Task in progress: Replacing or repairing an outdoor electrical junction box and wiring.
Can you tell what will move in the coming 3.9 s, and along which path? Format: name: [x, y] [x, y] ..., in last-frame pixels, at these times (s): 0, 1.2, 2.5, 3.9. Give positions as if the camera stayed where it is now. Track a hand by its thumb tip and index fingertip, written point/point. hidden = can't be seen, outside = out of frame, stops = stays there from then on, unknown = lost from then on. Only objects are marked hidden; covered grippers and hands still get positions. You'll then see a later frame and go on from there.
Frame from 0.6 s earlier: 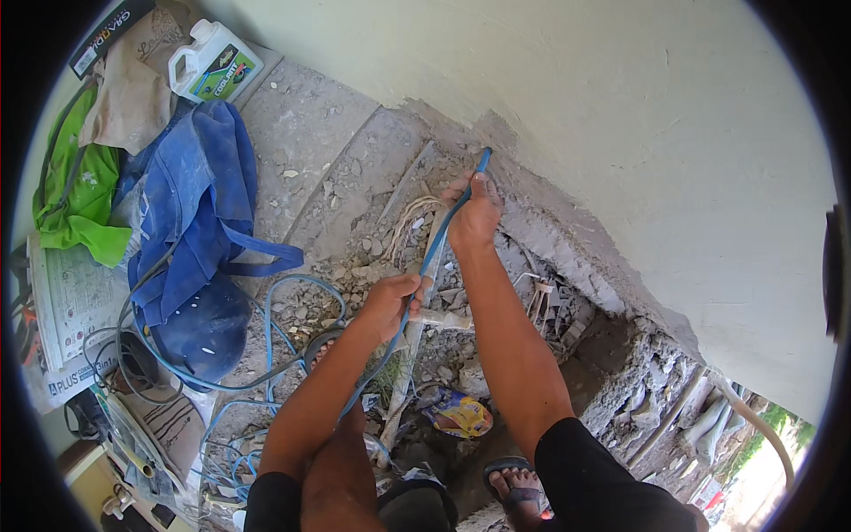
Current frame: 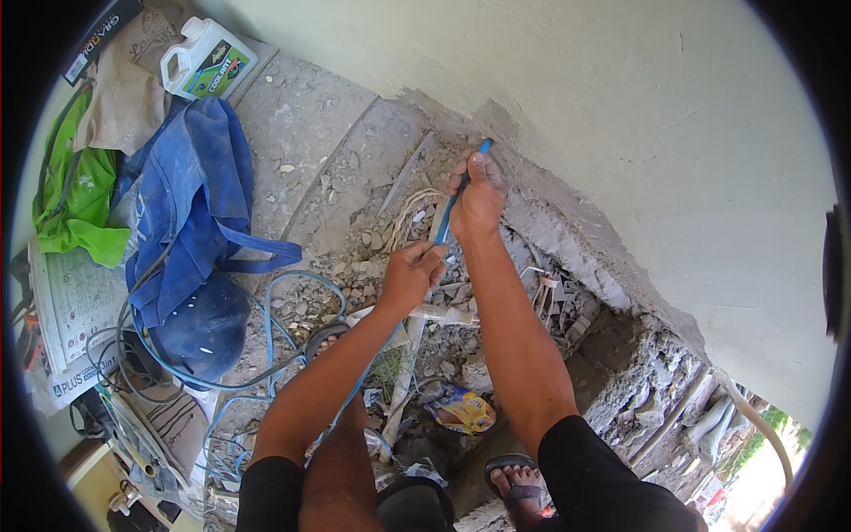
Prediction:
blue electrical cable: [444, 223] [437, 239] [423, 236] [429, 218]
left hand: [443, 251]/[443, 259] [428, 262]/[436, 278] [415, 260]/[434, 273] [424, 238]/[426, 248]
right hand: [475, 158]/[462, 156] [471, 147]/[462, 143] [462, 153]/[445, 152] [457, 173]/[446, 170]

